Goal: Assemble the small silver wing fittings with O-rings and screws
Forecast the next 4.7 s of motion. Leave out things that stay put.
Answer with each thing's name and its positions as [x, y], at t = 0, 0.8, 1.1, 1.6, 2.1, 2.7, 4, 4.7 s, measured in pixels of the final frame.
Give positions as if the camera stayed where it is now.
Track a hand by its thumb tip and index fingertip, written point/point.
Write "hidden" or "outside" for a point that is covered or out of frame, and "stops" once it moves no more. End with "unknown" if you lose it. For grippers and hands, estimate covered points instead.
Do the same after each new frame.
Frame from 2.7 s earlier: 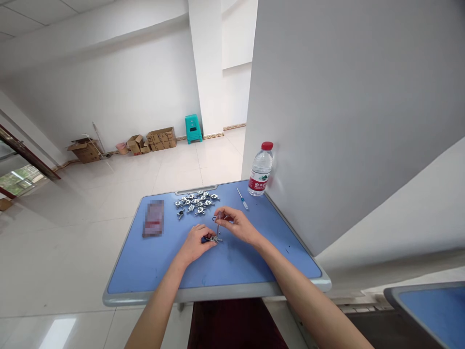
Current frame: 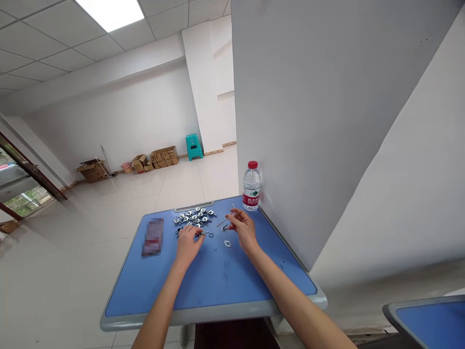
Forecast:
small screwdriver with dark red handle: [226, 219] [229, 218] [229, 220] [228, 220] [230, 227] [230, 228] hidden hidden
silver wing fitting with dark body: [200, 235] [199, 224] stops
silver wing fitting with dark body: [178, 232] [178, 232] [178, 231] [190, 248] [206, 255] stops
flat silver diamond-shaped plate: [227, 243] [227, 243] [227, 243] [227, 243] [227, 243] [227, 243] [207, 253] [208, 254]
left hand: [202, 235]/[204, 234] [199, 223]/[203, 217] [180, 232]/[180, 227] [193, 250]/[195, 247] [195, 251]/[203, 244] [199, 253]/[208, 248] [200, 255]/[208, 254] [202, 254]/[208, 254]
right hand: [227, 213]/[230, 211] [229, 212]/[231, 211] [226, 214]/[229, 212] [227, 216]/[229, 213] [226, 218]/[225, 218] [225, 217]/[224, 217] [210, 252]/[211, 255] [209, 252]/[214, 259]

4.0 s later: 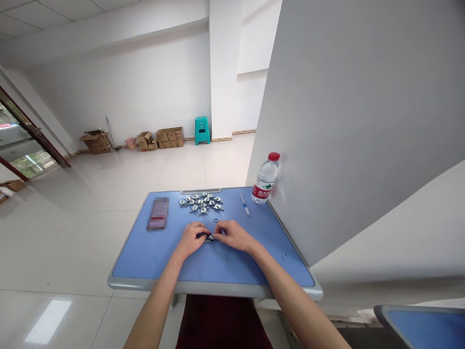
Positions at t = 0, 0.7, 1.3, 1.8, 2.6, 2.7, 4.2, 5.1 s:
black rubber O-ring: [216, 220] [216, 220] [216, 220] [216, 220] [218, 222] [218, 222] [214, 236] hidden
left hand: [204, 236]/[212, 236] [206, 236]/[212, 236] [211, 243]/[213, 239] [206, 241]/[213, 236] [205, 228]/[208, 228] [204, 229]/[208, 228] [207, 232]/[211, 234] [213, 240]/[215, 238]
right hand: [215, 235]/[216, 238] [214, 235]/[219, 241] [224, 245]/[221, 245] [222, 219]/[219, 220] [221, 217]/[220, 218] [219, 219]/[219, 219] [217, 236]/[217, 240] [230, 215]/[230, 221]

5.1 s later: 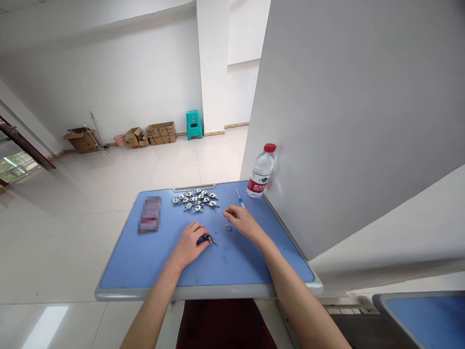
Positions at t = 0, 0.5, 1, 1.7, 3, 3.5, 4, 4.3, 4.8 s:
small silver fitting cap: [228, 228] [229, 225] [222, 219] [205, 227] [209, 235] [209, 234] hidden hidden hidden
left hand: [208, 240]/[211, 238] [206, 239]/[209, 237] [197, 238]/[206, 232] [205, 230]/[203, 238] [203, 233]/[211, 236] [203, 242]/[210, 234] [210, 238]/[210, 236] stops
right hand: [225, 213]/[226, 219] [230, 228]/[229, 226] [220, 220]/[223, 224] [205, 229]/[206, 231] [215, 236]/[213, 241] [214, 232]/[215, 238] [221, 233]/[219, 237] [221, 240]/[217, 242] [222, 240]/[219, 244]

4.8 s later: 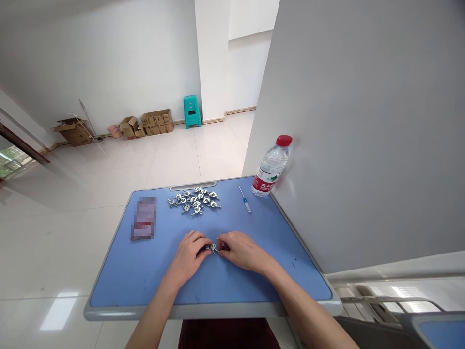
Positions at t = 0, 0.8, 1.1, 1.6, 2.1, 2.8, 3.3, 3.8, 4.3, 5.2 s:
small screwdriver with dark red handle: hidden [224, 252] [224, 251] [224, 252] [224, 252] [225, 235] [225, 239] [224, 243] stops
tiny screw: hidden [218, 238] [218, 238] [218, 238] [218, 238] [218, 238] [218, 238] [216, 243] [214, 249] [215, 248]
right hand: [224, 250]/[221, 254] [226, 253]/[224, 258] [226, 254]/[224, 259] [226, 253]/[225, 259] [227, 254]/[226, 258] [225, 235]/[221, 237] [225, 236]/[222, 241] [220, 243]/[217, 249] [220, 249]/[214, 255] [223, 247]/[214, 252]

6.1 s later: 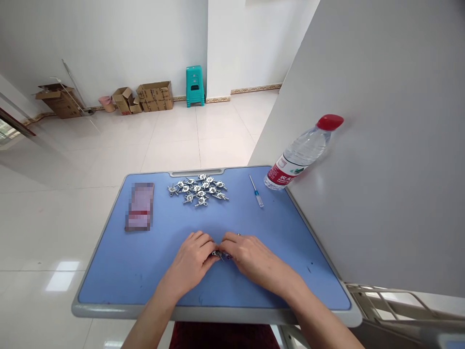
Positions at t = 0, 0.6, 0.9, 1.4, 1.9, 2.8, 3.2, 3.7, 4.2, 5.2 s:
small screwdriver with dark red handle: [231, 249] [230, 252] [233, 252] [236, 246] [237, 239] [232, 238] [231, 240] [230, 241] stops
right hand: [236, 248]/[225, 258] [237, 248]/[224, 254] [236, 250]/[228, 259] [234, 244]/[226, 251] [228, 240]/[226, 244] [227, 234]/[227, 248] [226, 238]/[224, 249] [231, 240]/[216, 233] [228, 241]/[212, 235] [228, 239]/[217, 233]

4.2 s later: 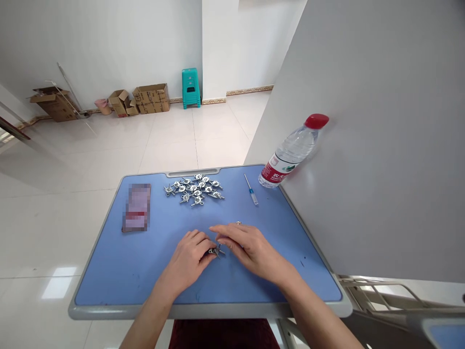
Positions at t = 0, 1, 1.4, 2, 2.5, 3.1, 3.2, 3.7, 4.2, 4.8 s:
right hand: [222, 238]/[208, 232] [222, 235]/[212, 231] [221, 237]/[211, 231] [223, 241]/[206, 236] [220, 243]/[207, 235] [219, 237]/[220, 240] [219, 237]/[217, 236] [225, 241]/[209, 233] [219, 236]/[222, 238] [219, 235]/[213, 222]

